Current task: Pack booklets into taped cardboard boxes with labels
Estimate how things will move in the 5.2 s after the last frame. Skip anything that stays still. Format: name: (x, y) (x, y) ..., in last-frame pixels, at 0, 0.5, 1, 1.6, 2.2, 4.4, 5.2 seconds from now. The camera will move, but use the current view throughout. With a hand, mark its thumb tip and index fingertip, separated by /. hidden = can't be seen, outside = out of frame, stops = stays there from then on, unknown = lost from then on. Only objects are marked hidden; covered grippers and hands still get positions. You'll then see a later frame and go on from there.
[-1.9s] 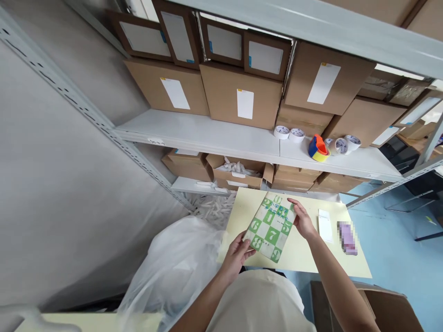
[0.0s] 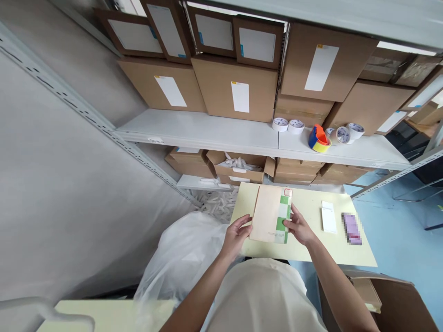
green and white numbered booklet: (271, 214) (269, 216) (270, 225) (265, 214) (269, 210) (251, 199) (246, 196)
left hand: (253, 225)/(250, 217) (252, 231)/(251, 224) (250, 232)/(250, 226) (253, 230)/(251, 224) (248, 219)/(245, 207) (244, 209)/(241, 204) (296, 161)/(293, 154)
right hand: (283, 221)/(285, 199) (285, 217)/(283, 200) (296, 203)/(278, 199) (282, 202)/(279, 189) (282, 211)/(281, 200) (254, 217)/(259, 202) (326, 153)/(329, 148)

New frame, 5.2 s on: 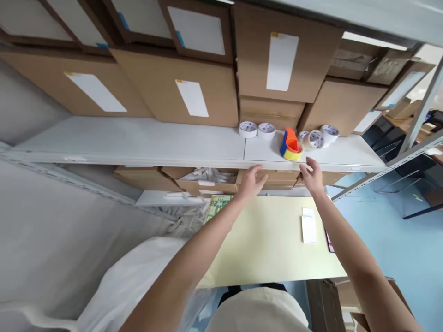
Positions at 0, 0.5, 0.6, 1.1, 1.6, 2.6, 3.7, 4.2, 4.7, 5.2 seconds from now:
orange and blue tape dispenser: (291, 145) (290, 142) (292, 144) (290, 210) (291, 224) (292, 221) (294, 224) stops
left hand: (266, 174)/(264, 166) (292, 143)/(289, 140) (289, 143)/(286, 141) (285, 225)/(281, 218) (287, 227)/(285, 230) (291, 227)/(286, 225) (267, 285)/(263, 280) unknown
right hand: (300, 163)/(305, 156) (299, 147)/(295, 141) (303, 149)/(298, 143) (304, 224)/(299, 211) (298, 232)/(298, 230) (299, 232)/(299, 228) (288, 254)/(285, 251) (252, 328)/(241, 311) outside (161, 331)/(155, 323)

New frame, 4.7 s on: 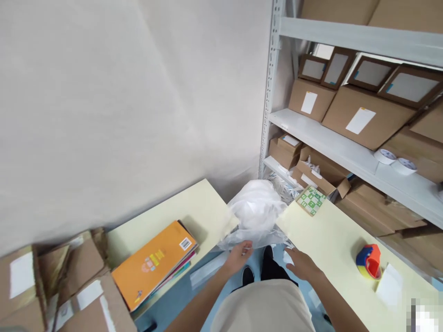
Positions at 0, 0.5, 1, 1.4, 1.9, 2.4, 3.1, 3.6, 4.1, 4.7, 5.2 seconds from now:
white foam wrapping sheet: hidden hidden (258, 204) (260, 205) (255, 209) (267, 210) (329, 231) (328, 238) (311, 234) (309, 238) (309, 240)
left hand: (255, 249)/(253, 245) (256, 219)/(255, 218) (261, 205)/(256, 202) (254, 209)/(254, 199) (238, 205)/(242, 203) (256, 200)/(261, 205) (297, 213)/(300, 210) (312, 202)/(309, 194) (296, 208)/(295, 196) (303, 240)/(307, 231) (298, 239)/(299, 229)
right hand: (289, 265)/(283, 249) (266, 222)/(262, 217) (260, 215)/(258, 209) (261, 211)/(257, 212) (270, 205)/(269, 207) (271, 218)/(282, 198) (372, 248)/(369, 250) (377, 264)/(374, 265) (349, 265)/(346, 262) (333, 274)/(333, 258) (335, 275)/(334, 261)

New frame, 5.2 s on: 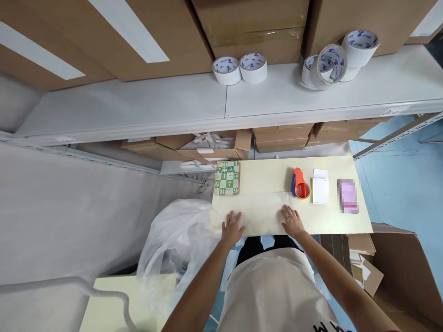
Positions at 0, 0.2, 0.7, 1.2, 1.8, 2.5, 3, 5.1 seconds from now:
green and white numbered booklet: (227, 178) (227, 178) (227, 178) (223, 179) (233, 190) (278, 214) (279, 210) (268, 211)
left hand: (242, 227)/(240, 214) (238, 225)/(233, 212) (215, 196)/(212, 192) unknown
right hand: (284, 223)/(280, 211) (280, 218)/(276, 208) (239, 198)/(244, 193) (226, 188)/(231, 185) (241, 200)/(249, 195) (288, 225)/(288, 218) (289, 222)/(291, 209) (271, 234)/(263, 219)

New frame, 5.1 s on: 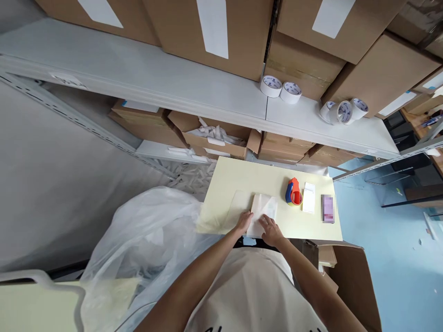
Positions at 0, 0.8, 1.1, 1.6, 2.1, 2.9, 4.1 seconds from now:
green and white numbered booklet: (264, 213) (263, 214) (269, 217) (262, 213) (248, 217) (234, 192) (233, 180)
white foam wrapping sheet: (255, 213) (256, 214) (265, 217) (262, 215) (249, 217) (234, 193) (233, 180)
left hand: (252, 214)/(254, 216) (255, 220)/(254, 210) (260, 219)/(260, 215) (257, 211)/(259, 211) (246, 210)/(242, 210) unknown
right hand: (265, 235)/(257, 220) (267, 222)/(269, 217) (274, 221)/(274, 218) (256, 224)/(263, 215) (256, 230)/(260, 221) (249, 203)/(249, 199) (278, 217)/(273, 216)

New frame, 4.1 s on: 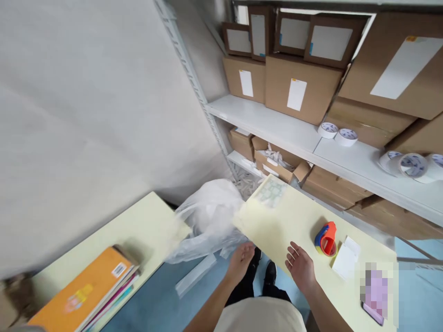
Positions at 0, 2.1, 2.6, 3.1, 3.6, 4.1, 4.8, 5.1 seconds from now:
flattened cardboard box with white label: hidden outside outside hidden hidden outside (236, 283) (260, 273)
left hand: (254, 248)/(254, 246) outside unknown
right hand: (297, 247)/(292, 244) outside outside outside outside outside/(74, 300) (287, 314)/(304, 291) (306, 304)/(323, 291)

